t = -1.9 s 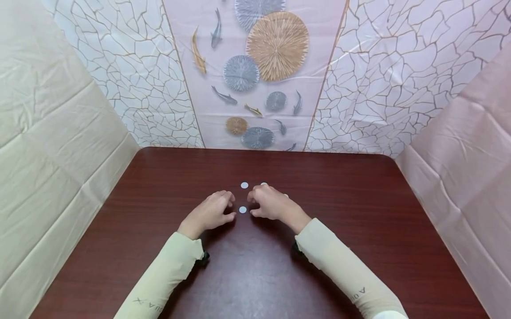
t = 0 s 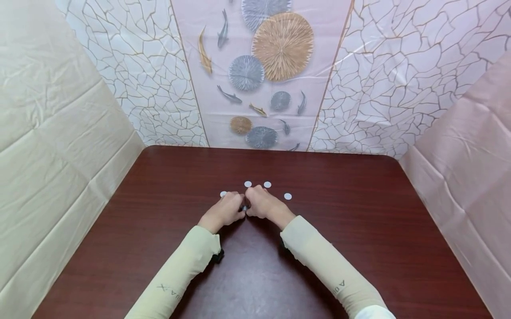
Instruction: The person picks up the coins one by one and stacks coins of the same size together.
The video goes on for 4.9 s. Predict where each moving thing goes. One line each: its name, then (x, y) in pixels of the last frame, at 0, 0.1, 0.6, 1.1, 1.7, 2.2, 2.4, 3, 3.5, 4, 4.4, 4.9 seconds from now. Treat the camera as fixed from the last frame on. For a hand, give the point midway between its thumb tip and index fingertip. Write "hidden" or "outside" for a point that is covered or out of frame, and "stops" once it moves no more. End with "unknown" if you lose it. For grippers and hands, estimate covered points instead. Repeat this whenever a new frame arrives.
small silver coin: (269, 209) (269, 209) (269, 209) (269, 209) (269, 209) (267, 208) (267, 208) (267, 209) (267, 210) (264, 207) (258, 207) (249, 211)
right hand: (256, 209) (256, 210) (254, 217) (266, 208) (273, 206) (273, 210) (273, 210) (274, 210) (275, 211) (271, 207) (265, 209) (257, 212)

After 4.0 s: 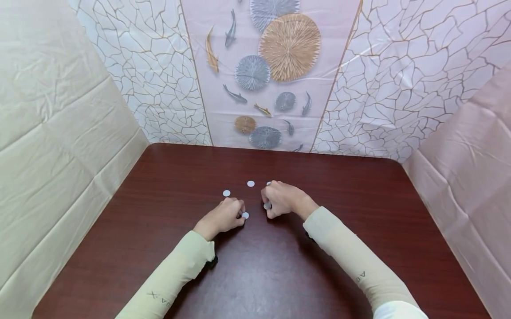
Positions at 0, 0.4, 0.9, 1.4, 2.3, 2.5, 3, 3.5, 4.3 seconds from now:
small silver coin: (267, 206) (262, 207) (253, 211) (248, 214) stops
right hand: (274, 207) (268, 208) (260, 212) (257, 216) stops

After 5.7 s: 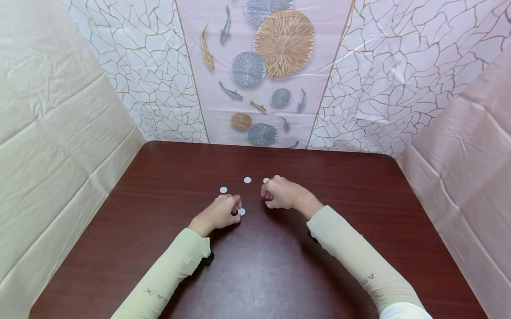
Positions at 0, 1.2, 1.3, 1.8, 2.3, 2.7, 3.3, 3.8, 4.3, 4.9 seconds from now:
small silver coin: (287, 192) (287, 192) (287, 192) (286, 192) (285, 192) (285, 193) (287, 198) (291, 207) (292, 214) (292, 216)
right hand: (270, 200) (292, 191) (292, 191) (291, 193) (292, 193) (291, 194) (294, 199) (299, 207) (301, 213) (299, 216)

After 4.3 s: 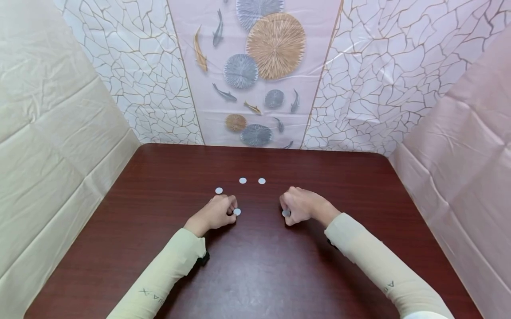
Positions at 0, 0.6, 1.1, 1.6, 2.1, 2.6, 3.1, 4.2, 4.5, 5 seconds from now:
left hand: (240, 213) (239, 212) (226, 208) (216, 196) (222, 191) stops

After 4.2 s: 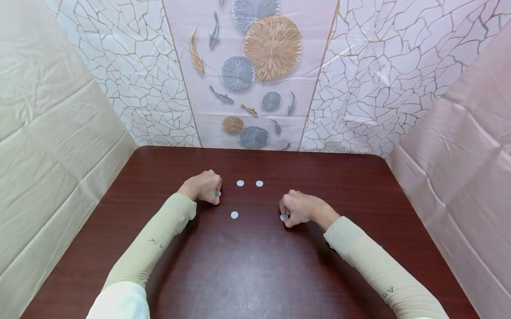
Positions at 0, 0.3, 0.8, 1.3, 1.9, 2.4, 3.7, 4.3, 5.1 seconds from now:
small silver coin: (219, 193) (219, 193) (219, 193) (222, 193) (230, 195) (242, 199) (273, 214) (279, 216) (282, 216)
left hand: (222, 195) (221, 194) (222, 193) (225, 194) (232, 196) (244, 200) (274, 215) (280, 218) (285, 219)

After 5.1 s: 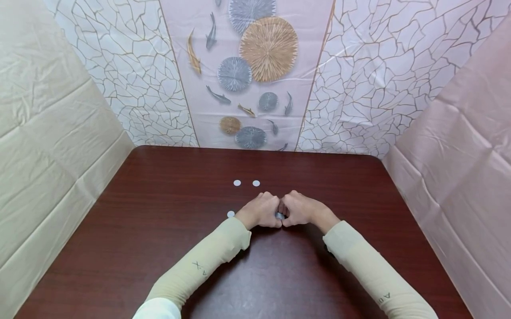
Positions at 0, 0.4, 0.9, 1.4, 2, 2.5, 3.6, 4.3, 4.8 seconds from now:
left hand: (282, 218) (281, 219) (278, 217) (279, 216) (278, 215) (279, 215) (245, 187) (240, 181) (242, 181)

